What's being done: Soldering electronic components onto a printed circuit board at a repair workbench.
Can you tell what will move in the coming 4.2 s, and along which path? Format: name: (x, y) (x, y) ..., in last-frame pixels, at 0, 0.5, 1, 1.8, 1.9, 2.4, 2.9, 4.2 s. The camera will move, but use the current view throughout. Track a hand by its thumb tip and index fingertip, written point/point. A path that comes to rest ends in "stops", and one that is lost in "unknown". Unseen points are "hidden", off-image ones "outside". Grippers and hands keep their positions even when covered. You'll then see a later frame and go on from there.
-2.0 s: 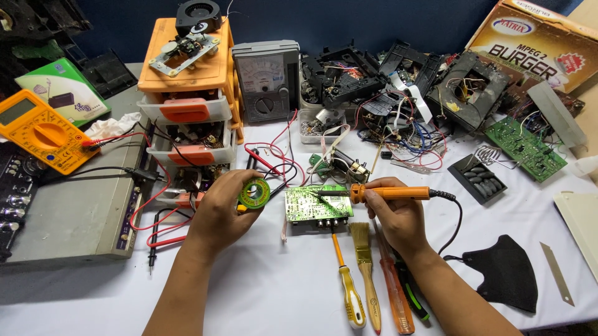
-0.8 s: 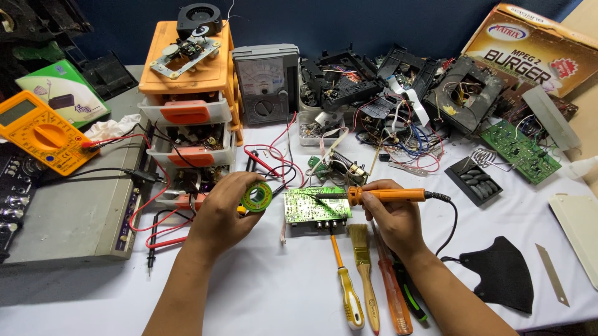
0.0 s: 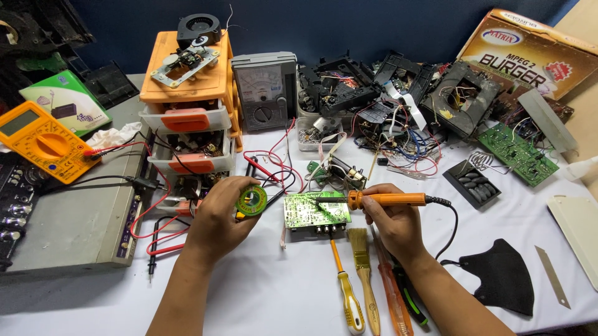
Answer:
orange soldering iron: (377, 200) (382, 198) (412, 180) (416, 189) (413, 190) (415, 188) (409, 193) (404, 194)
left hand: (260, 206)/(256, 184) (258, 203)/(250, 180) (267, 198)/(252, 180) (274, 201)/(258, 182) stops
right hand: (366, 199)/(363, 193) (371, 197)/(368, 192) (404, 175)/(401, 170) (409, 183)/(404, 179) (407, 185)/(402, 181) (408, 183)/(403, 180) (402, 187)/(397, 186) (396, 189)/(391, 187)

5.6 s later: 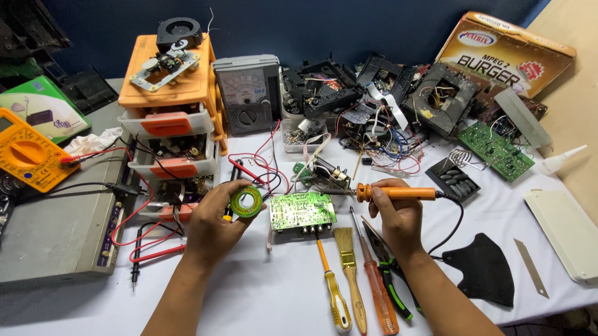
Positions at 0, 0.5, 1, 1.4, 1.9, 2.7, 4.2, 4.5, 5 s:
orange soldering iron: (384, 193) (383, 195) (378, 195) (375, 196) (376, 197) (378, 197) (383, 194) (392, 181) (387, 181)
green and yellow solder wire spool: (246, 202) (251, 203) (253, 205) (256, 205) (257, 205) (243, 201) (234, 197) stops
left hand: (261, 206)/(250, 185) (264, 207)/(256, 187) (263, 210)/(258, 188) (264, 210)/(260, 189) (264, 210)/(261, 189) (254, 204)/(247, 184) (251, 203)/(236, 177) (251, 205)/(238, 177) (246, 203)/(238, 176)
right hand: (377, 189)/(373, 186) (375, 189)/(371, 189) (368, 191)/(365, 191) (366, 192)/(363, 191) (366, 192)/(364, 192) (368, 192)/(365, 192) (375, 189)/(371, 187) (383, 177)/(377, 173) (378, 178)/(372, 174)

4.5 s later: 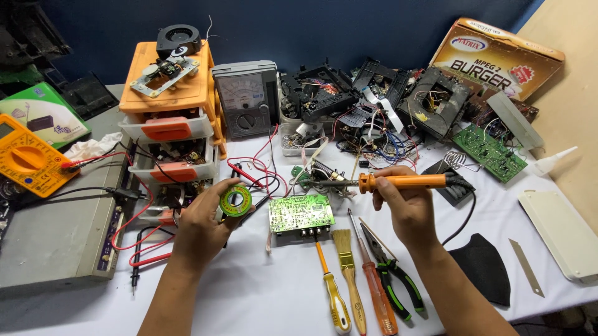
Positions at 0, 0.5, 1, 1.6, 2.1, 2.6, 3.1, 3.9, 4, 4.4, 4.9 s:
orange soldering iron: (389, 182) (384, 183) (394, 168) (369, 195) (371, 196) (369, 196) (369, 196) (373, 196) (375, 194) stops
green and yellow solder wire spool: (235, 201) (235, 202) (234, 199) (240, 204) (248, 205) (250, 205) (250, 204) (243, 202) (238, 198) (233, 199) (231, 197)
left hand: (250, 207)/(238, 180) (246, 206)/(238, 179) (249, 206)/(236, 179) (249, 210)/(245, 185) (257, 211)/(254, 186) (256, 211)/(254, 187) (256, 211)/(255, 186) (254, 208)/(246, 183) (253, 207)/(242, 181) (248, 203)/(234, 178) (247, 202)/(232, 177)
right hand: (380, 179)/(374, 175) (375, 179)/(369, 176) (388, 161)/(383, 159) (360, 190)/(356, 190) (362, 191)/(358, 190) (361, 191)/(356, 192) (360, 191)/(356, 192) (365, 190)/(359, 191) (366, 190)/(361, 190) (369, 190)/(364, 190) (372, 188)/(367, 189)

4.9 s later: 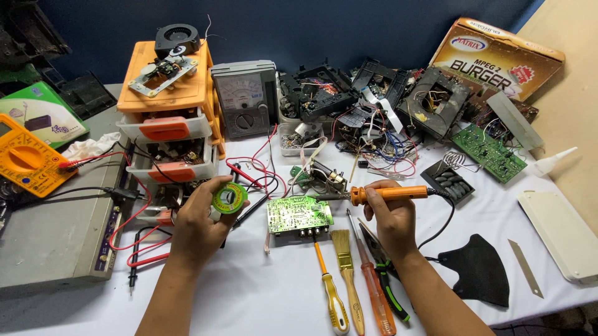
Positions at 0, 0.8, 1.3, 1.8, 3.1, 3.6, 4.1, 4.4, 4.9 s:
green and yellow solder wire spool: (229, 198) (229, 199) (228, 197) (229, 198) (229, 199) (243, 208) (242, 212) (247, 213) (249, 213)
left hand: (244, 203)/(229, 178) (242, 201)/(239, 180) (234, 204)/(232, 176) (236, 207)/(235, 177) (237, 207)/(234, 178) (252, 218)/(253, 190) (250, 222)/(257, 192) (254, 224)/(262, 195) (255, 224)/(263, 195)

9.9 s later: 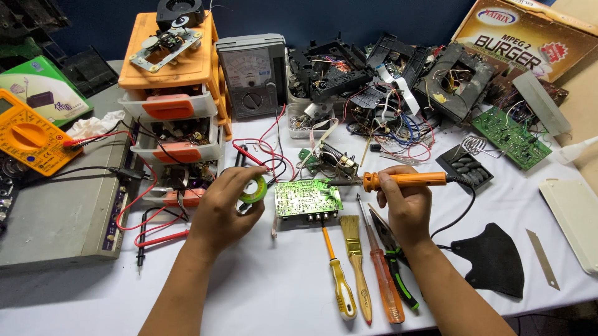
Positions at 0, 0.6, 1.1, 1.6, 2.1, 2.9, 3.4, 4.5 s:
orange soldering iron: (392, 181) (386, 185) (384, 185) (384, 185) (384, 187) (384, 186) (384, 186) (379, 191)
green and yellow solder wire spool: (252, 189) (247, 193) (253, 194) (255, 195) (257, 197) (257, 197) (256, 196) (239, 196)
left hand: (259, 198)/(268, 169) (255, 200)/(265, 172) (260, 204)/(270, 175) (261, 205)/(273, 176) (262, 205)/(274, 177) (262, 205)/(275, 176) (262, 205)/(274, 176) (248, 204)/(258, 179)
right hand: (384, 174)/(379, 175) (378, 179)/(372, 180) (375, 180)/(370, 182) (377, 180)/(372, 183) (376, 181)/(373, 183) (376, 181)/(371, 184) (376, 180)/(371, 183) (371, 188)/(367, 187)

